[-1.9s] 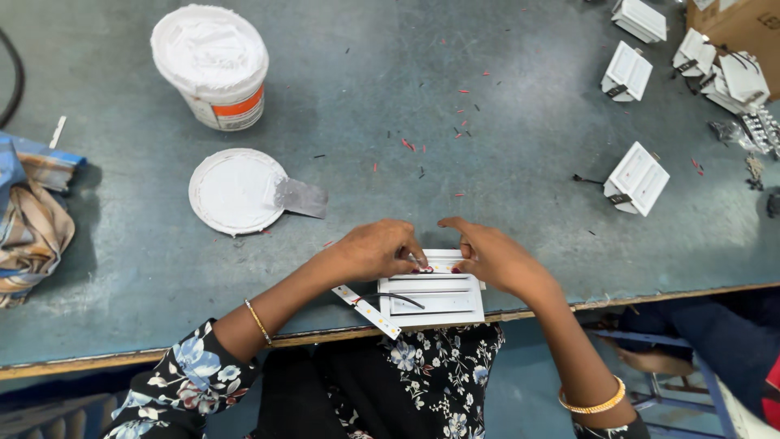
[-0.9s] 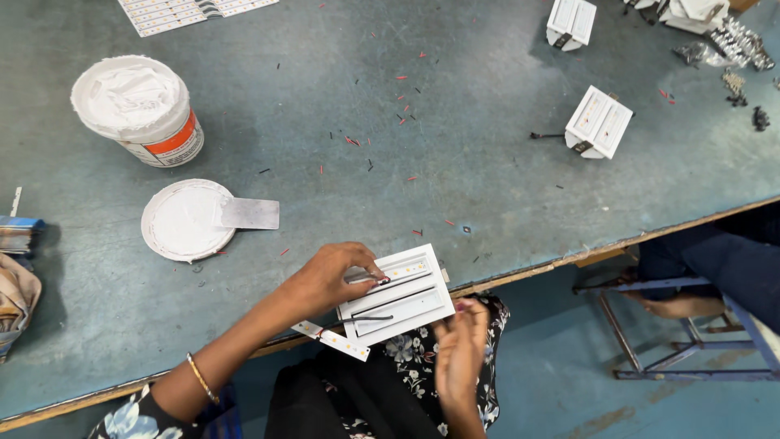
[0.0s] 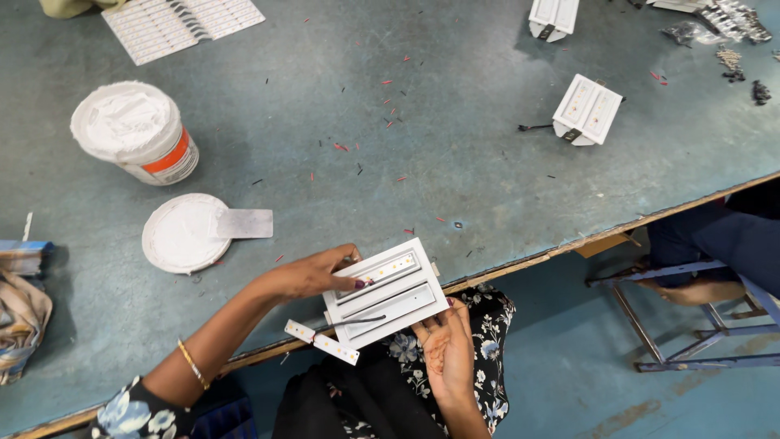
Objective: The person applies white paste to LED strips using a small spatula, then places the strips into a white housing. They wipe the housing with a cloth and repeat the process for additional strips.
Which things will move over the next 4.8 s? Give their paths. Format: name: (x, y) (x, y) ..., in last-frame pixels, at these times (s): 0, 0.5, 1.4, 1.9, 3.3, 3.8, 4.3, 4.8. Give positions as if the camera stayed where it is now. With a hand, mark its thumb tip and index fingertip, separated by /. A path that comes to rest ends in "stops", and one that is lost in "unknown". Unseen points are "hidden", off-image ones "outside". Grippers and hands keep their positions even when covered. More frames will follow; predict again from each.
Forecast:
white two-slot light housing: (385, 294) (374, 303) (389, 296) (415, 304) (397, 293) stops
left hand: (362, 285)/(360, 274) (348, 293)/(354, 283) (355, 288)/(358, 269) (384, 297)/(382, 278) (387, 271)/(382, 269) (374, 276)/(373, 266) (372, 287)/(371, 267) (379, 289)/(373, 264)
right hand: (448, 306)/(442, 299) (410, 271)/(414, 248) (418, 282)/(411, 262) (434, 307)/(443, 280) (478, 296)/(485, 280) (437, 288)/(429, 266) (435, 289)/(425, 264) (438, 286)/(425, 259)

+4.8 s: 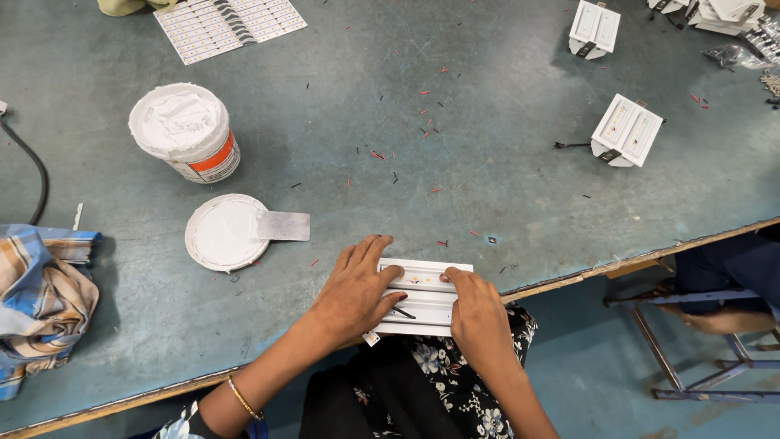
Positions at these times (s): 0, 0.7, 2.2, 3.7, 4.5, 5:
white two-slot light housing: (422, 296) (424, 298) (424, 303) (426, 305) (415, 265) (421, 266)
left hand: (403, 298)/(398, 272) (408, 302)/(401, 273) (395, 341)/(391, 287) (400, 339)/(398, 290) (393, 289)/(382, 227) (407, 301)/(418, 227)
right hand: (461, 298)/(450, 270) (459, 288)/(446, 271) (458, 294)/(447, 285) (483, 320)/(490, 293) (458, 304)/(479, 267) (441, 313)/(467, 282)

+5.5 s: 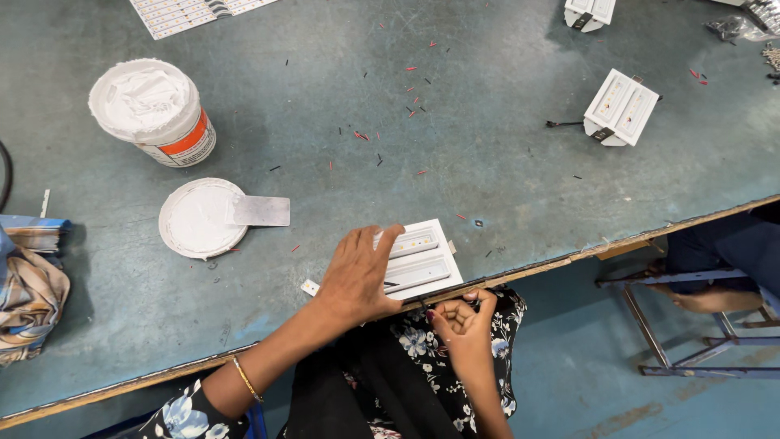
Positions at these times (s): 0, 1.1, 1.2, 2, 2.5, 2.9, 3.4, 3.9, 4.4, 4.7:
white two-slot light housing: (405, 262) (393, 240) stops
blue and tan plaid cloth: (28, 290) outside outside (468, 253) (369, 258) (356, 260) (374, 288) outside outside outside
left hand: (397, 298)/(398, 230) outside outside (459, 280)/(452, 231) (369, 237)/(388, 241) (346, 245)/(372, 239) (361, 273)/(375, 235) outside (81, 239)/outside (378, 285)/(355, 202)
right hand: (435, 314)/(463, 298) (542, 271)/(549, 253) (544, 274)/(549, 254) (449, 304)/(450, 274) (377, 341)/(373, 307) (376, 323)/(370, 298) (395, 310)/(398, 301) (527, 236)/(530, 236) (477, 257)/(474, 248) (431, 277)/(439, 269)

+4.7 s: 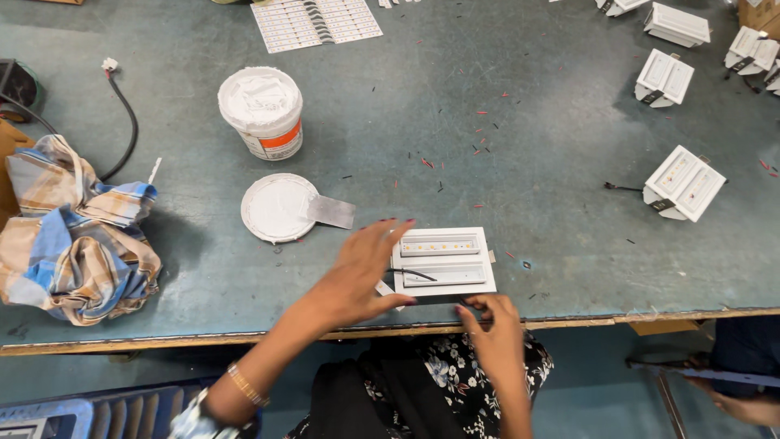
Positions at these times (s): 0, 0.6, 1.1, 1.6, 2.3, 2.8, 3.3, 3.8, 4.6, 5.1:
white two-slot light housing: (442, 261) (447, 299) (462, 321) (470, 340) (450, 325) (447, 315) (442, 314) (445, 314) (446, 321) (448, 320)
left hand: (413, 305)/(407, 221) (421, 333)/(452, 258) (429, 366)/(460, 279) (431, 381)/(477, 303) (424, 368)/(445, 299) (425, 355)/(445, 296) (420, 367)/(428, 293) (414, 358)/(418, 299) (416, 365)/(407, 289) (416, 358)/(411, 297)
right hand: (460, 310)/(469, 304) (455, 345)/(454, 337) (446, 354)/(452, 333) (460, 360)/(466, 341) (494, 357)/(493, 347) (491, 336)/(470, 305) (486, 318)/(452, 301) (493, 319)/(462, 309) (422, 312)/(420, 284) (424, 311)/(419, 280)

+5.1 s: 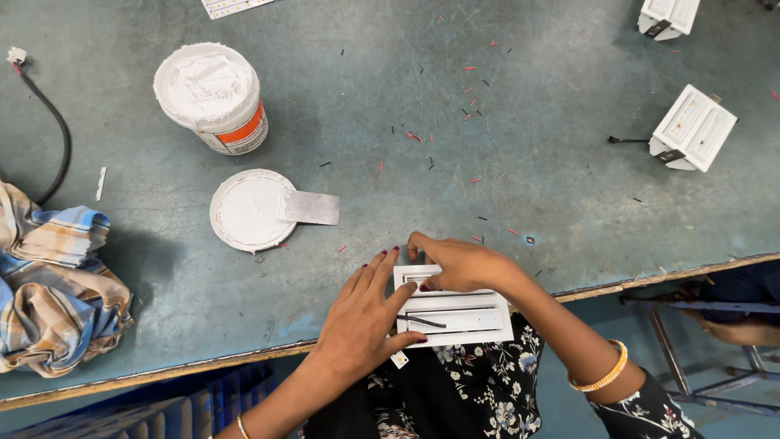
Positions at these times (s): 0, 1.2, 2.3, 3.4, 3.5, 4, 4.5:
white two-slot light housing: (452, 305) (455, 321) (453, 307) (432, 259) (432, 259) (434, 261) (443, 274)
white LED strip with black wire: (397, 357) (397, 357) (397, 357) (403, 295) (401, 296) (393, 308) (406, 324)
left hand: (422, 342)/(411, 282) (423, 366)/(405, 299) (419, 343)/(404, 276) (397, 299)/(395, 268) (396, 301)/(394, 271) (400, 316)/(401, 285) (412, 341)/(417, 322)
right hand: (425, 290)/(417, 258) (426, 310)/(424, 282) (514, 266)/(512, 245) (482, 289)/(485, 282) (471, 282)/(477, 259) (427, 272)/(422, 246) (429, 263)/(432, 259)

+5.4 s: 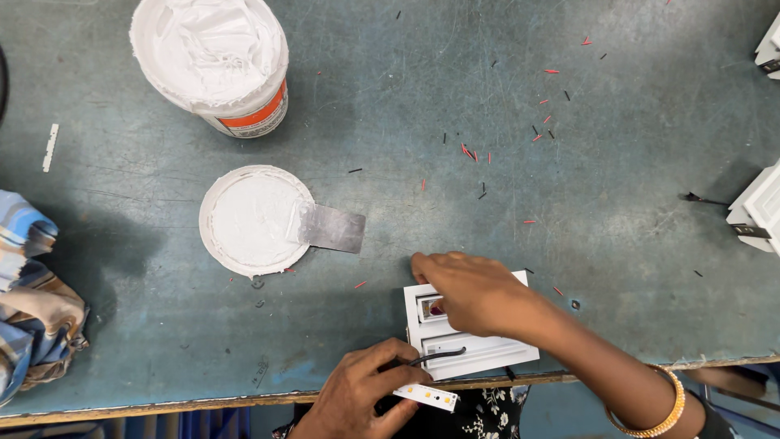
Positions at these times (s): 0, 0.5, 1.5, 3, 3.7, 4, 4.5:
white two-slot light housing: (469, 326) (469, 318) (464, 295) (459, 297) (460, 294) (451, 285) (440, 311)
white LED strip with black wire: (423, 395) (422, 381) (417, 363) stops
left hand: (418, 404)/(422, 383) (414, 389)/(422, 370) (409, 363)/(417, 347) (402, 360)/(416, 343) (437, 278)/(433, 233) (456, 302)/(453, 256) (439, 348)/(441, 287)
right hand: (445, 307)/(428, 283) (440, 298)/(436, 281) (485, 270)/(491, 258) (519, 311)/(487, 270) (521, 296)/(508, 254) (510, 300)/(514, 264) (494, 332)/(494, 310)

